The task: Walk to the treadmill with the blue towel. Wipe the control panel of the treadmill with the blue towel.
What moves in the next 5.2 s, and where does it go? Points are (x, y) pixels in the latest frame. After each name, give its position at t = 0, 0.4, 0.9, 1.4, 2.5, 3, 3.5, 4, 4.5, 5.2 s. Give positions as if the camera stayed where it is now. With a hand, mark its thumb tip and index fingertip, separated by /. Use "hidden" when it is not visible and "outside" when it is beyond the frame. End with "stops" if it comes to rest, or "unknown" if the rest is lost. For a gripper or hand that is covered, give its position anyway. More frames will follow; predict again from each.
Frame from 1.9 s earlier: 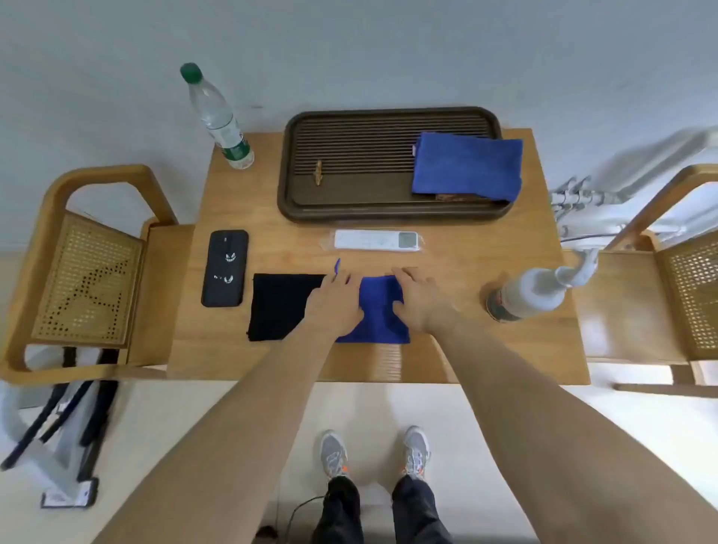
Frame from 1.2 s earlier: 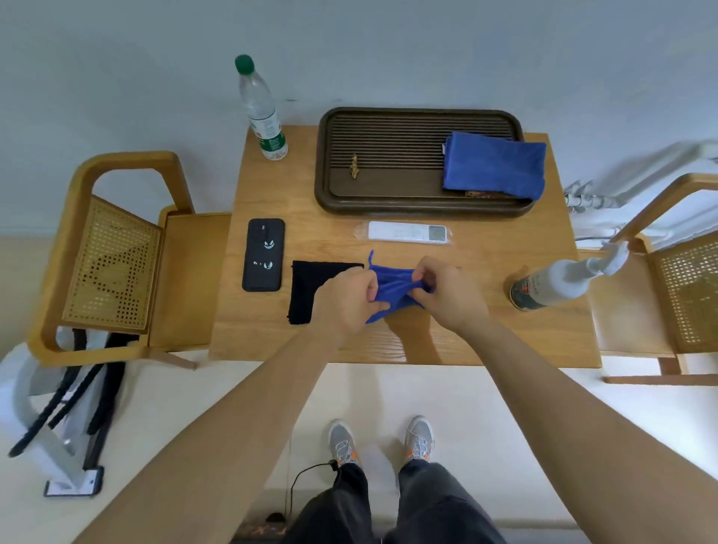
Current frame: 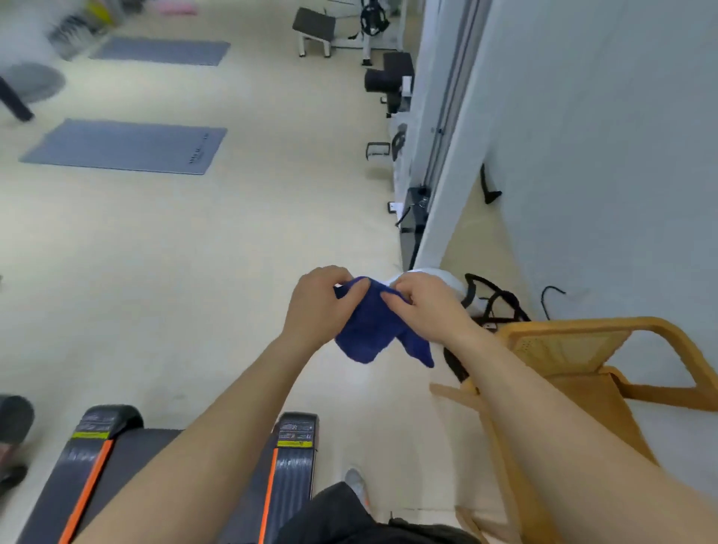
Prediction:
small blue towel: (374, 321) (200, 259) (26, 279) outside hidden hidden hidden hidden hidden hidden
left hand: (361, 283)/(355, 299) (146, 208)/(149, 234) (16, 271)/(4, 295) outside unknown
right hand: (386, 291)/(400, 313) (214, 257)/(230, 246) outside/(30, 245) outside unknown

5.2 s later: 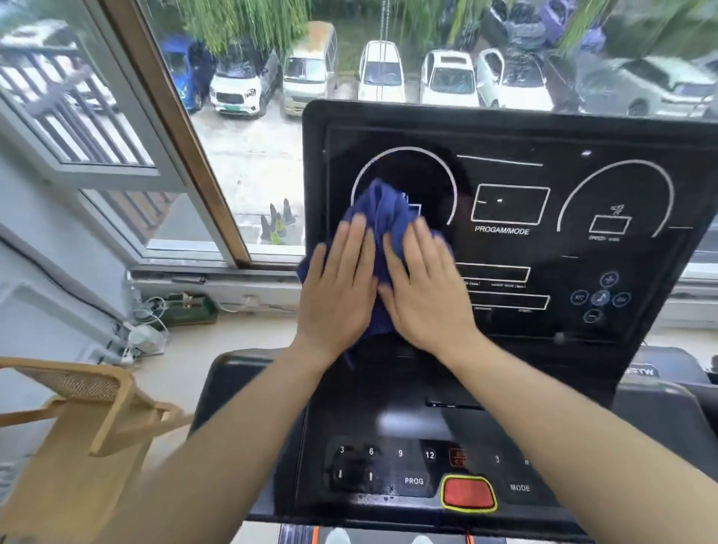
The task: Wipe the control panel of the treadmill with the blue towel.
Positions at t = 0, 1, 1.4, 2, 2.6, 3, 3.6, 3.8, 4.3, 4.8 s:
small blue towel: (380, 247) (512, 163) (458, 220) (532, 153) (634, 186) (555, 319) (426, 299) (574, 295) (499, 350) (410, 358)
left hand: (366, 270)/(361, 227) (496, 194)/(499, 134) (447, 239)/(444, 185) (522, 171)/(513, 114) (612, 197)/(633, 136) (537, 329)/(567, 289) (420, 307)/(413, 263) (561, 307)/(575, 257) (464, 366)/(492, 336) (402, 357)/(401, 349)
right hand: (385, 274)/(394, 228) (505, 211)/(539, 158) (461, 258)/(481, 205) (525, 202)/(565, 142) (613, 219)/(659, 167) (543, 342)/(565, 303) (441, 332)/(439, 286) (577, 321)/(599, 277) (502, 378)/(509, 342) (440, 359)/(430, 357)

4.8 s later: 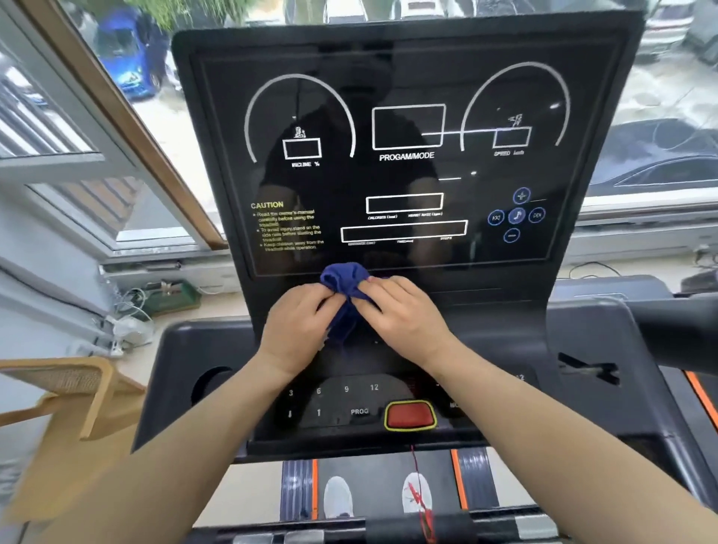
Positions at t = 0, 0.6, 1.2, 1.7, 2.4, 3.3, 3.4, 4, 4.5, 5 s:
small blue towel: (343, 298) (510, 230) (232, 96) (295, 210) (431, 109) (513, 248) (477, 275) (333, 306) (485, 301) (320, 313)
left hand: (335, 299)/(335, 292) (475, 256)/(486, 242) (236, 152)/(203, 103) (276, 245)/(264, 198) (397, 139)/(402, 77) (485, 266)/(509, 218) (452, 297)/(468, 256) (310, 298)/(317, 294) (461, 287)/(469, 286) (293, 314)/(301, 299)
right hand: (370, 295)/(363, 295) (500, 260)/(521, 222) (247, 131)/(226, 66) (309, 230)/(297, 183) (441, 140)/(456, 75) (504, 275)/(518, 241) (481, 303)/(483, 274) (352, 293)/(350, 292) (511, 293)/(502, 285) (336, 306)/(326, 296)

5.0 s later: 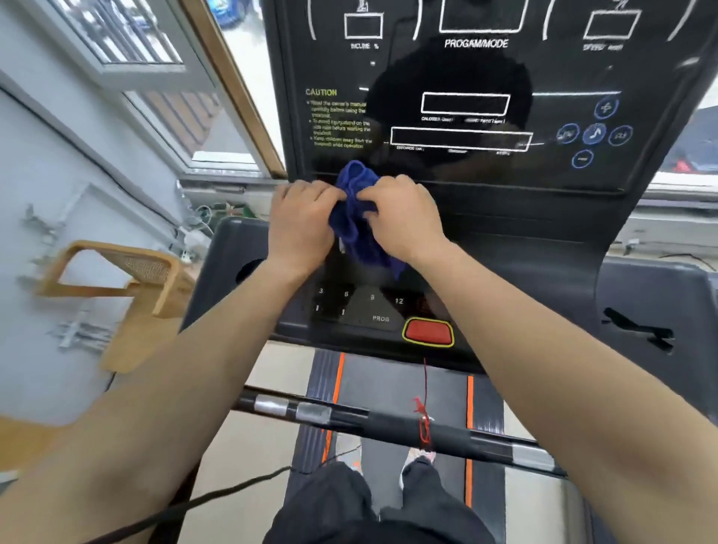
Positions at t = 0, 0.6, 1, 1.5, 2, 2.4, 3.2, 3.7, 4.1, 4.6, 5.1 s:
small blue towel: (356, 216) (331, 256) (338, 316) (351, 318) (357, 313) (329, 277) (427, 314) (461, 338) (510, 332) (553, 346) (568, 316)
left hand: (329, 211)/(339, 200) (299, 261)/(304, 251) (312, 299)/(318, 307) (331, 321)/(335, 295) (338, 317)/(342, 284) (313, 279)/(311, 247) (406, 322)/(412, 291) (438, 350)/(442, 315) (481, 347)/(490, 309) (511, 358)/(527, 323) (545, 313)/(559, 278)
right hand: (372, 212)/(364, 202) (368, 259)/(358, 239) (351, 331)/(351, 312) (338, 353)/(359, 310) (341, 344)/(367, 298) (322, 297)/(334, 254) (406, 335)/(442, 300) (438, 369)/(473, 335) (490, 351)/(522, 323) (533, 361)/(565, 337) (565, 320)/(583, 297)

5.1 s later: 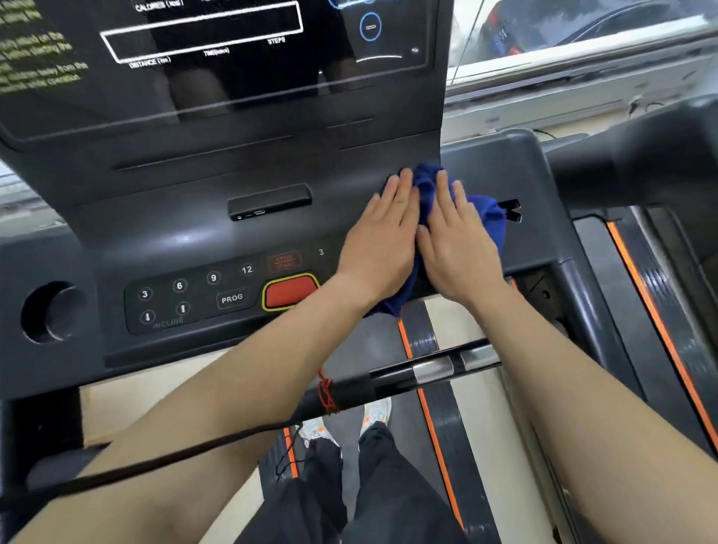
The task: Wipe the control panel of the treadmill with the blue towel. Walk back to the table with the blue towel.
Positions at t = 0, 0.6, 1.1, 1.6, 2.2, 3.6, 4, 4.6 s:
small blue towel: (426, 219) (309, 277) (364, 259) (272, 268) (292, 261) outside outside outside
left hand: (403, 224)/(407, 182) (260, 313)/(254, 272) (330, 287)/(323, 242) (228, 308)/(215, 268) (261, 278)/(252, 240) outside outside outside
right hand: (424, 224)/(437, 194) (282, 307)/(290, 262) (347, 286)/(362, 237) (241, 305)/(250, 257) (275, 286)/(289, 231) outside outside outside

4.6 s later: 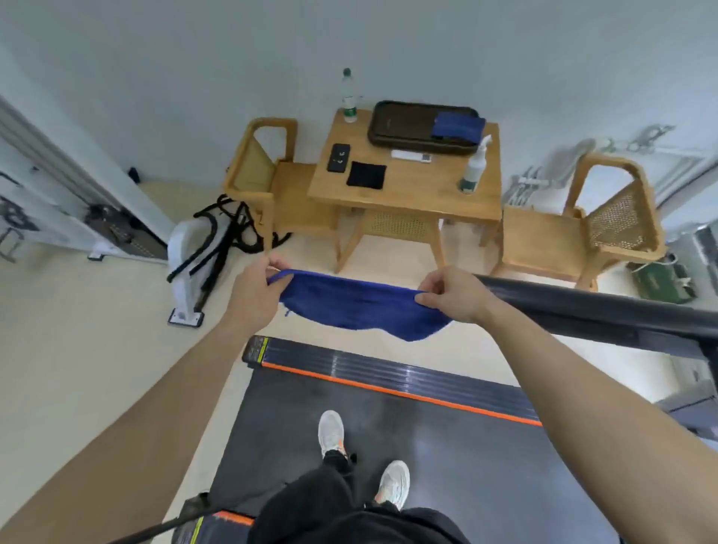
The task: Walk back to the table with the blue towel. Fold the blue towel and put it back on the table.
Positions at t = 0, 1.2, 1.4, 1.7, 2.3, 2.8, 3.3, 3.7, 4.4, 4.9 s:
small blue towel: (361, 305) outside outside outside (35, 264) (142, 204) (253, 184) (333, 151) (388, 163) (392, 172)
left hand: (283, 278)/(288, 274) outside outside outside (9, 246)/(23, 248) (137, 186)/(141, 189) (253, 158)/(257, 163) (330, 130)/(333, 133) (374, 171)/(377, 172) (378, 164)/(380, 165)
right hand: (419, 296)/(422, 303) outside outside (10, 287)/(20, 285) (79, 252)/(77, 248) (163, 206)/(161, 202) (274, 181)/(270, 179) (359, 143)/(354, 141) (407, 178)/(403, 176) (408, 168)/(405, 168)

